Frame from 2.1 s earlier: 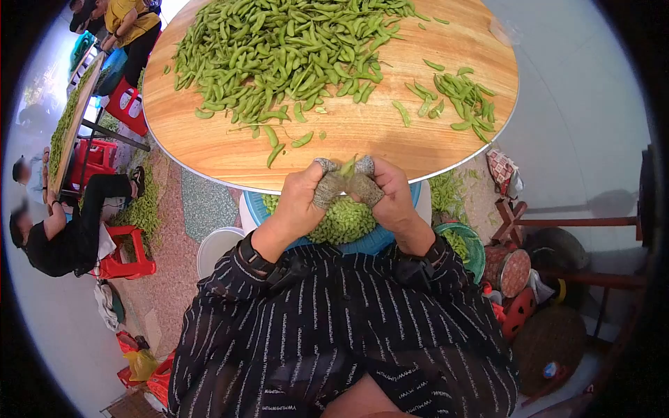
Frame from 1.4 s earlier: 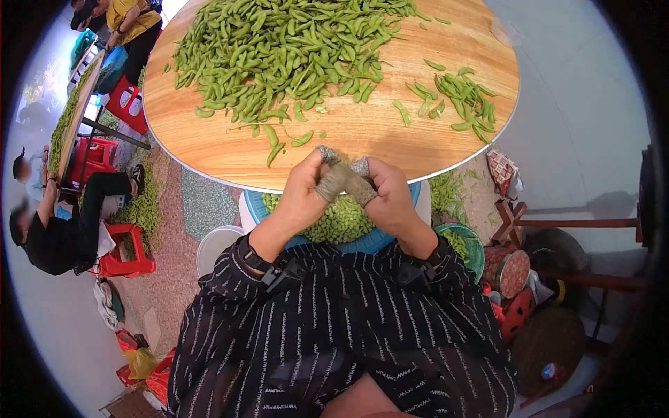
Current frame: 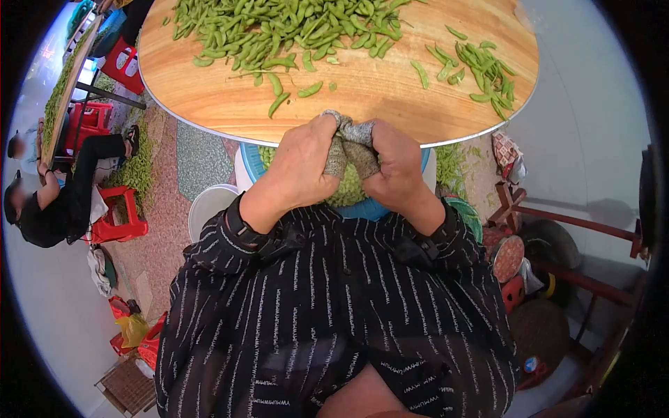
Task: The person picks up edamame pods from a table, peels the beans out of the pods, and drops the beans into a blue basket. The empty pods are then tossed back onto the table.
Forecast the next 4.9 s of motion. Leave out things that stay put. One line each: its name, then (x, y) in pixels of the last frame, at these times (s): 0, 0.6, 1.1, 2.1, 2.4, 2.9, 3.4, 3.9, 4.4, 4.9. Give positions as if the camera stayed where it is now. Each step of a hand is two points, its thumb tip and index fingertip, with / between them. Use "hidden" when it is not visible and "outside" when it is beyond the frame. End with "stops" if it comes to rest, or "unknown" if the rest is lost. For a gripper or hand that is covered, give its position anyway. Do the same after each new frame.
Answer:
green edamame pod: hidden hidden (342, 145) (341, 152) (342, 174) (372, 157) (435, 82) stops
green edamame pod: hidden hidden hidden hidden hidden hidden hidden (373, 180) (458, 103) (460, 109)
left hand: (336, 156)/(340, 128) (333, 155)/(340, 133) (336, 144)/(343, 134) (331, 164)/(348, 146) (337, 176)/(348, 160) (327, 178)/(334, 172) (348, 170)/(348, 164) (363, 186)/(366, 181) (325, 192)/(331, 188) (317, 189)/(321, 185)
right hand: (355, 153)/(351, 134) (354, 155)/(352, 140) (361, 148)/(359, 138) (367, 169)/(366, 148) (368, 184)/(369, 167) (397, 159)/(398, 153) (472, 165)/(472, 150) (378, 188)/(376, 175) (486, 131)/(495, 125) (362, 204)/(358, 200)

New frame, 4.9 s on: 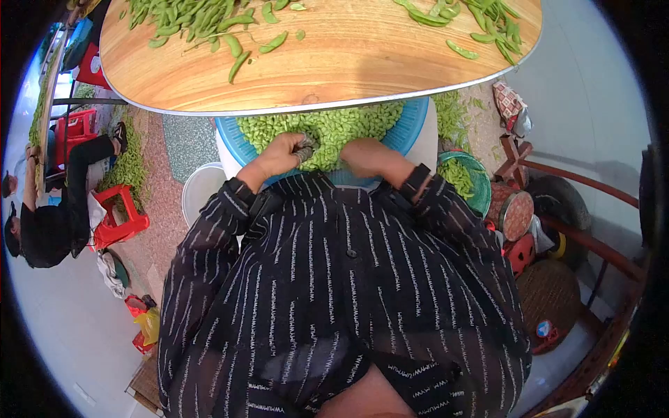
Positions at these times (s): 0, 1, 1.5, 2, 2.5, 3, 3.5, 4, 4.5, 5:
green edamame pod: hidden hidden (398, 97) (461, 27) stops
green edamame pod: (273, 43) (273, 43) (273, 43) (290, 39) (322, 57) (326, 62) (333, 64) (322, 26) (309, 49) (366, 23)
left hand: (304, 156)/(309, 150) (321, 150)/(317, 151) (288, 112)/(285, 91) (282, 50)/(271, 35) (301, 80)/(295, 51) (278, 106)/(296, 61) (280, 102)/(304, 67) (279, 57)/(270, 37) (268, 52)/(282, 87) (310, 71)/(313, 74)
right hand: (356, 166)/(353, 163) (359, 148)/(355, 140) (427, 98)/(422, 77) (365, 64)/(346, 52) (340, 51)/(329, 64) (337, 57)/(322, 63) (348, 60)/(333, 64) (337, 24)/(319, 35) (319, 59)/(311, 66) (333, 77)/(328, 86)

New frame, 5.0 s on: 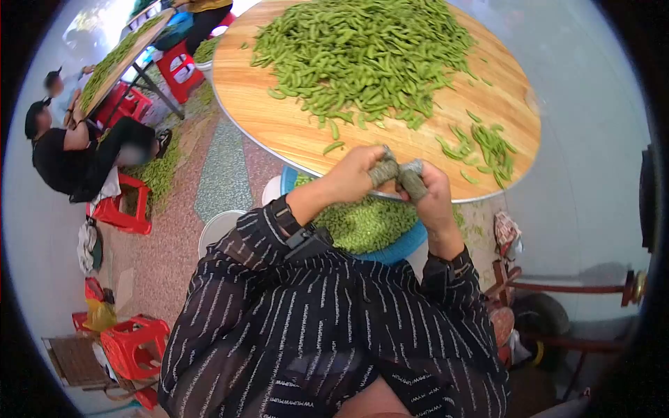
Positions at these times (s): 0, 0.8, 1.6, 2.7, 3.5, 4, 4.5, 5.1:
green edamame pod: (423, 152) (447, 146) hidden hidden hidden hidden hidden hidden
green edamame pod: hidden hidden (396, 148) (400, 157) (402, 164) (390, 152) (390, 143) (392, 145)
left hand: (395, 168)/(393, 171) (350, 117)/(351, 112) (388, 151)/(382, 157) (386, 168)/(390, 163) (389, 166)/(391, 168) (406, 165)/(402, 158) (400, 158)/(403, 157) (400, 160)/(400, 166)
right hand: (403, 175)/(400, 179) (453, 159)/(456, 149) (404, 166)/(398, 151) (408, 171)/(403, 159) (416, 174)/(409, 161) (405, 181)/(421, 140) (405, 183)/(421, 143) (413, 170)/(405, 151)

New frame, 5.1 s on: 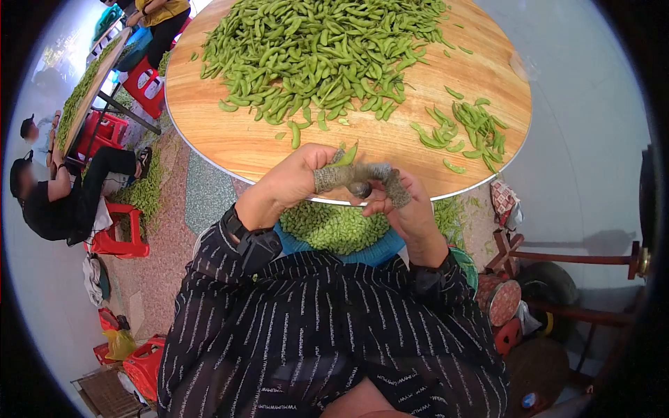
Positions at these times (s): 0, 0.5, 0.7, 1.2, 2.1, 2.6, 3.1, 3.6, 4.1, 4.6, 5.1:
green edamame pod: (346, 158) (350, 160) (360, 178) (359, 187) (366, 173) (364, 178) (362, 174) (365, 176) (367, 175) (366, 178) (356, 169)
left hand: (358, 176)/(360, 180) (344, 172)/(349, 176) (355, 192)/(360, 188) (350, 204)/(357, 197) (353, 178)/(357, 189) (353, 193)/(359, 182) (345, 197)/(343, 183) (340, 210)/(347, 186) (337, 209)/(348, 183) (360, 198)/(364, 188) (370, 188)/(357, 181)
right hand: (377, 181)/(369, 155) (375, 188)/(368, 178) (375, 189)/(367, 173) (367, 196)/(361, 189) (373, 184)/(366, 179) (374, 185)/(366, 173) (371, 191)/(364, 183) (369, 190)/(364, 184) (372, 193)/(367, 188) (371, 192)/(366, 186) (371, 199)/(365, 193)

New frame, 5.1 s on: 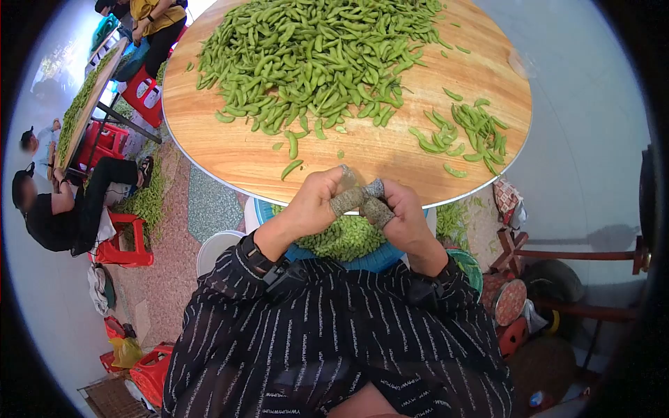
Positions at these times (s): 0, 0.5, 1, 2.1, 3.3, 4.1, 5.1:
green edamame pod: (353, 180) (354, 184) (351, 196) (349, 188) (355, 201) (358, 187) (380, 194)
left hand: (368, 199)/(355, 192) (358, 192)/(353, 188) (350, 197)/(346, 194) (342, 196)/(340, 187) (344, 209)/(347, 200) (349, 208)/(350, 193) (339, 213)/(346, 203)
right hand: (370, 210)/(364, 203) (365, 208)/(362, 201) (361, 205)/(359, 204) (369, 198)/(363, 187) (363, 207)/(359, 205) (369, 209)/(369, 198) (409, 188)/(394, 187)

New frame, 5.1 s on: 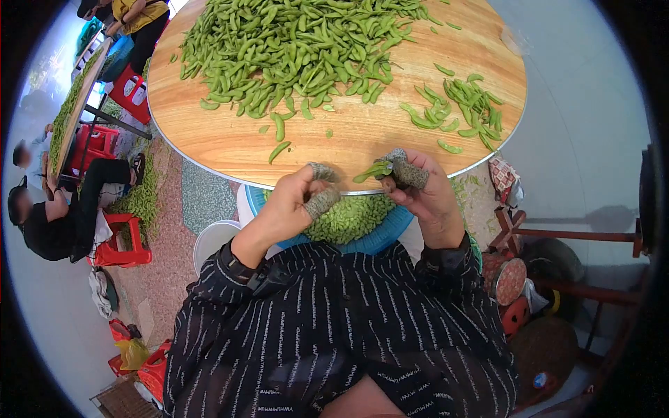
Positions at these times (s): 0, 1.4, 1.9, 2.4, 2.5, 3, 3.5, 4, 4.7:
green edamame pod: (371, 171) (359, 169) (362, 168) (350, 178) (382, 148) (413, 116) stops
green edamame pod: (279, 126) (279, 126) (279, 126) (279, 126) (279, 126) (277, 121) (316, 150) (331, 173) (335, 176)
left hand: (329, 194)/(336, 183) (330, 195)/(341, 178) (344, 180)/(344, 179) (333, 201)/(339, 189) (331, 214)/(344, 197) (275, 133)/(260, 131) (311, 167)/(311, 155) (319, 188)/(326, 174) (321, 192)/(328, 181)
right hand: (402, 164)/(386, 164) (357, 182)/(351, 180) (356, 192)/(352, 180) (362, 194)/(359, 186) (390, 165)/(389, 156) (404, 159)/(406, 138) (349, 171)/(333, 155) (344, 179)/(335, 180) (345, 186)/(337, 183)

